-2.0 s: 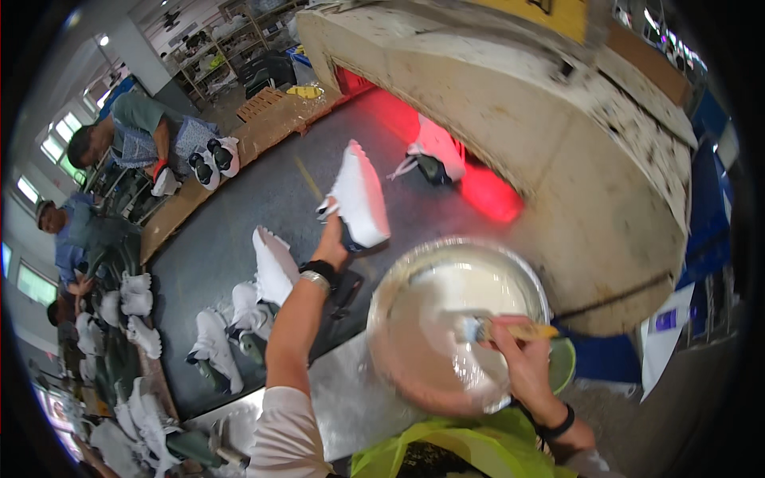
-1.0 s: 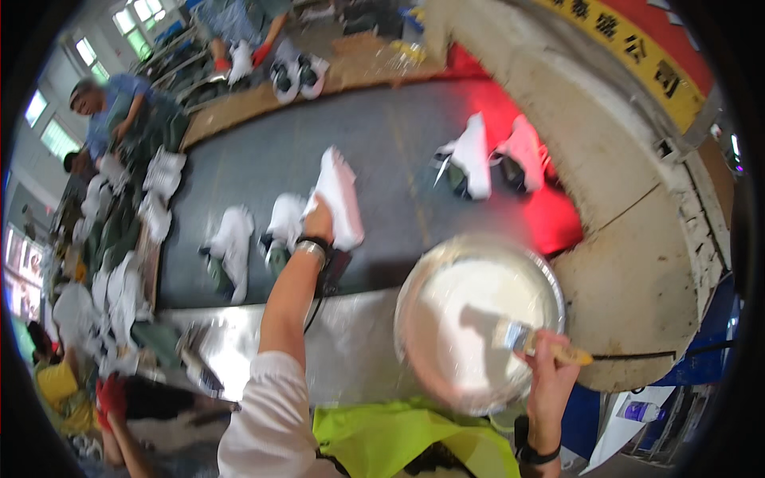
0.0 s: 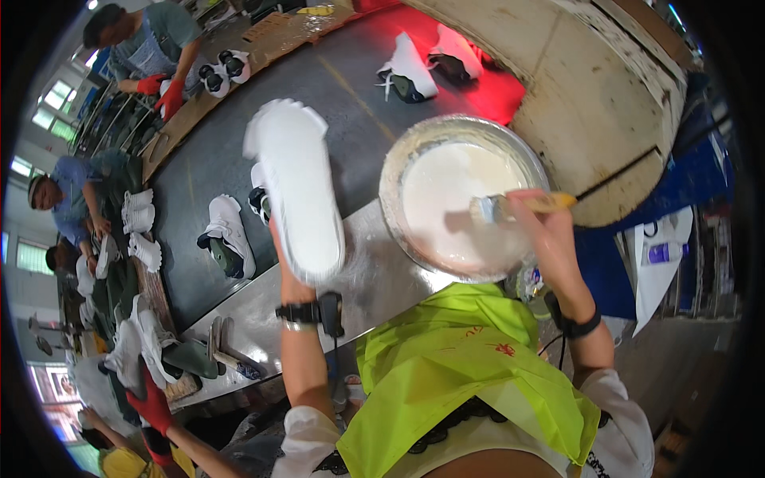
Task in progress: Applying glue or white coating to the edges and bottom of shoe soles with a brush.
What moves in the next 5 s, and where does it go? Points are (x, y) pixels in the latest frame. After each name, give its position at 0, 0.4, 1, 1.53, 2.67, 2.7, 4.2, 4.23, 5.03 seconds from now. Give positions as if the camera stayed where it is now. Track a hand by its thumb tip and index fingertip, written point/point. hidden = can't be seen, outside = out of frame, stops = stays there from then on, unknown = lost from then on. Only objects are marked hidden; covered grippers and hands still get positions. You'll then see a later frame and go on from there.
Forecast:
wooden-handled glue brush: (520, 206) (455, 185) (412, 202) (447, 222) (369, 244) (366, 252) (427, 228) (438, 220) (512, 187)
white sneaker on green last: (298, 189) (337, 304) (386, 283) (376, 289) (381, 323) (380, 324) (326, 246) (328, 228) (401, 71)
left hand: (290, 197)/(314, 184) (361, 308)/(385, 302) (375, 279)/(399, 273) (351, 287)/(384, 276) (345, 304)/(383, 285) (345, 303)/(383, 283) (308, 256)/(331, 238) (306, 236)/(330, 219) (373, 89)/(357, 92)
right hand: (514, 200)/(506, 198) (452, 193)/(461, 193) (394, 213)/(395, 214) (427, 223)/(437, 222) (351, 257)/(352, 247) (350, 265)/(350, 254) (416, 231)/(418, 229) (424, 226)/(425, 225) (508, 185)/(503, 181)

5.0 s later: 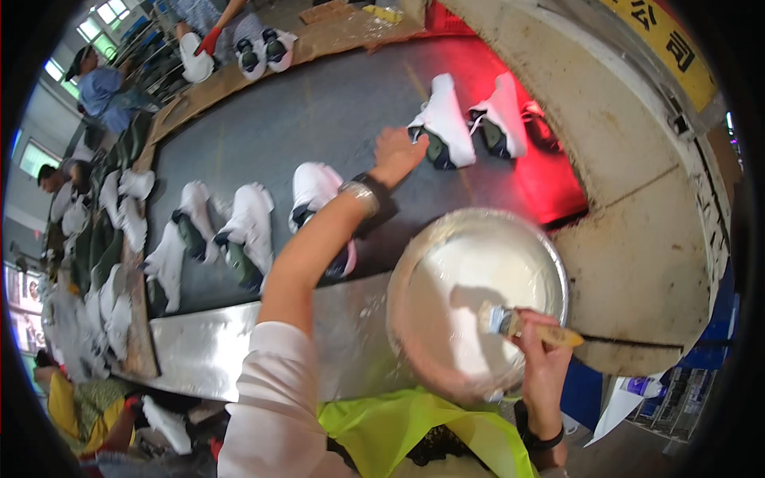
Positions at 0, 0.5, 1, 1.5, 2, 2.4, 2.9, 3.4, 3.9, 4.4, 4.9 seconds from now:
wooden-handled glue brush: (530, 327) (531, 351) (519, 332) (469, 282) (429, 305) (419, 289) (419, 333) (380, 373) (372, 397) (416, 389) (423, 383)
white sneaker on green last: (317, 197) (316, 194) (298, 211) (309, 356) (359, 350) (367, 362) (365, 366) (362, 377) (348, 386) (323, 388) (300, 375)
left hand: (413, 136)/(394, 132) (312, 183)/(270, 202) (261, 225)/(284, 212) (336, 387)/(352, 382) (342, 367)/(367, 362) (344, 372)/(373, 367) (330, 366)/(365, 362) (322, 368)/(359, 358) (322, 373)/(347, 363) (317, 384)/(340, 375) (311, 379)/(324, 363)
right hand: (526, 325)/(524, 316) (530, 350)/(525, 340) (512, 328)/(507, 321) (462, 291)/(469, 287) (419, 311)/(413, 302) (402, 298)/(399, 297) (398, 348)/(396, 340) (365, 378)/(368, 380) (346, 409)/(344, 397) (395, 393)/(393, 385) (416, 390)/(408, 368)

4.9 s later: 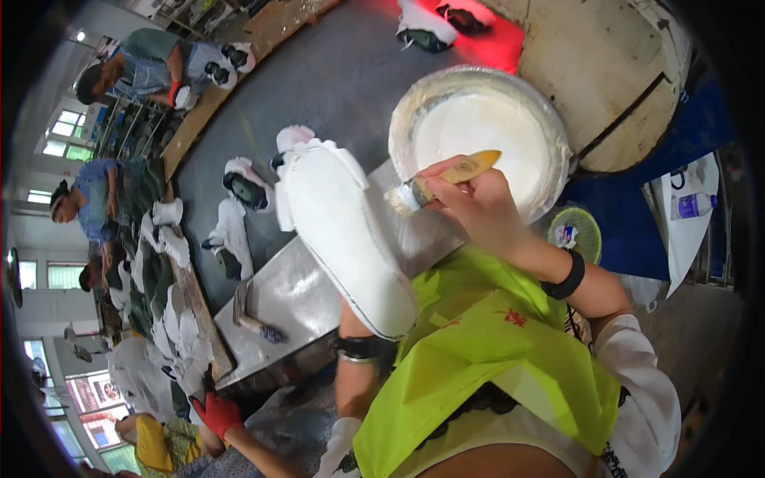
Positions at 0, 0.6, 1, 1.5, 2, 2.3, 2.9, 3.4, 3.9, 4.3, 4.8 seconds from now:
wooden-handled glue brush: (442, 182) (529, 139) (526, 138) (510, 159) (512, 157) (505, 149) (470, 125) (406, 149) (451, 137) (449, 147) (439, 219)
white sneaker on green last: (347, 239) (366, 50) (387, 39) stops
white sneaker on green last: (290, 143) (290, 143) (290, 143) (295, 141) (293, 170) (286, 259) (374, 228) (398, 227) (384, 228) (380, 231) (386, 227)
left hand: (365, 264)/(374, 250) (355, 56)/(373, 68) (361, 71)/(341, 73) (316, 133)/(291, 163) (288, 175)/(301, 177) (310, 266)/(340, 245) (378, 247)/(394, 236) (379, 238)/(416, 225) (383, 240)/(402, 229) (382, 239)/(402, 231) (375, 239)/(398, 228)
right hand: (436, 181)/(427, 179) (527, 133)/(525, 136) (520, 134)/(516, 136) (506, 154)/(499, 155) (509, 148)/(501, 149) (491, 147)/(486, 146) (461, 125)/(461, 128) (389, 149)/(385, 157) (436, 143)/(433, 144) (432, 152)/(425, 152) (429, 223)/(423, 218)

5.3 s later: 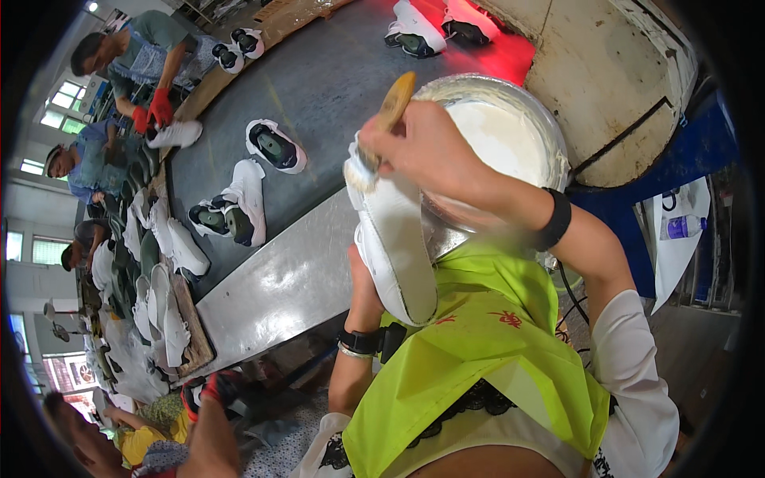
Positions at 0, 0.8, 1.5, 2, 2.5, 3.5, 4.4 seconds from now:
wooden-handled glue brush: (382, 125) (401, 126) (510, 135) (520, 122) (540, 135) (484, 137) (419, 115)
white sneaker on green last: (392, 233) (387, 227) (363, 65) (386, 33) stops
white sneaker on green last: (276, 146) (276, 146) (276, 146) (276, 146) (277, 138) (347, 235) (401, 215)
left hand: (364, 234)/(392, 220) (370, 229)/(389, 218) (327, 80)/(349, 78) (359, 68)/(332, 59) (279, 129)/(271, 145) (346, 260)/(374, 244) (356, 224)/(400, 210)
right hand: (366, 138)/(375, 145) (384, 149)/(381, 148) (498, 135)/(493, 133) (514, 116)/(511, 118) (536, 128)/(529, 130) (476, 137)/(479, 141) (404, 121)/(401, 129)

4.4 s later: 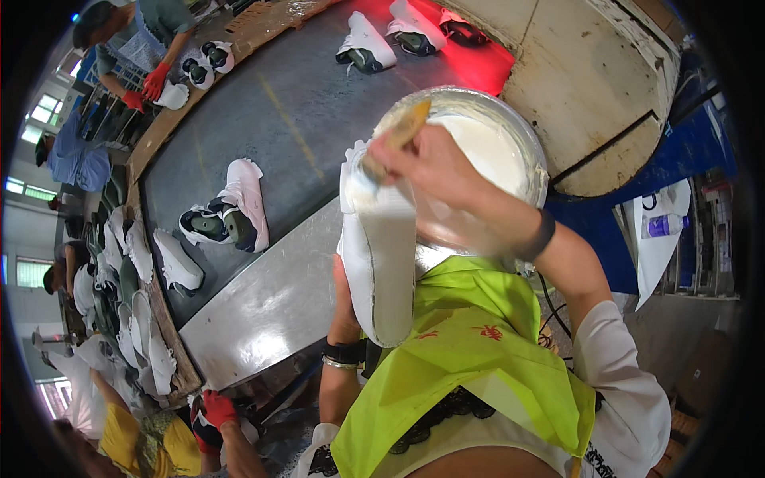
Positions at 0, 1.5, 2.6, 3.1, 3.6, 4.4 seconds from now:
wooden-handled glue brush: (394, 141) (397, 152) (379, 161) (447, 175) (501, 150) (514, 157)
white sneaker on green last: (379, 245) (371, 258) (356, 256) (316, 176) (339, 65) (359, 53)
white sneaker on green last: (244, 204) (244, 204) (244, 204) (244, 204) (244, 204) (284, 147)
left hand: (333, 252)/(377, 234) (324, 262)/(361, 239) (208, 409)/(211, 400) (274, 188)/(298, 174) (333, 65)/(330, 88) (297, 140)/(269, 162)
right hand: (378, 149)/(375, 156) (385, 159)/(383, 158) (375, 180)/(383, 184) (430, 178)/(427, 181) (494, 149)/(496, 147) (505, 152)/(511, 149)

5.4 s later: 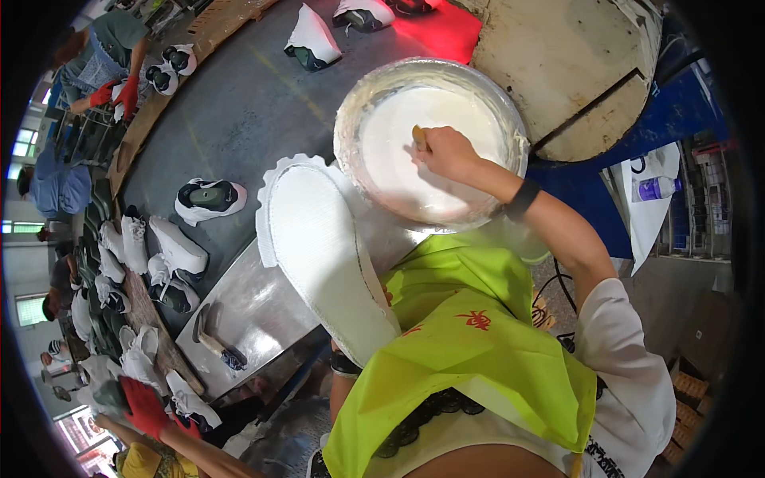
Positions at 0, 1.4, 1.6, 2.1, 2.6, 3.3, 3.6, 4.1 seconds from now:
wooden-handled glue brush: (420, 141) (380, 123) (371, 148) (333, 118) (350, 122) (351, 102) (388, 148) (426, 131)
white sneaker on green last: (325, 261) (349, 230) (350, 231) (353, 254) (354, 247) (311, 249) (293, 272) (246, 166)
left hand: (343, 294)/(364, 279) (310, 247)/(340, 224) (308, 247)/(343, 225) (308, 257)/(341, 231) (304, 254)/(333, 230) (321, 281)/(341, 268) (311, 292)/(335, 271) (234, 194)/(266, 167)
right hand: (414, 146)/(422, 143) (368, 134)/(366, 136) (356, 155)/(355, 153) (322, 138)/(328, 135) (339, 144)/(341, 143) (343, 115)/(340, 126) (372, 158)/(363, 161) (424, 133)/(416, 126)

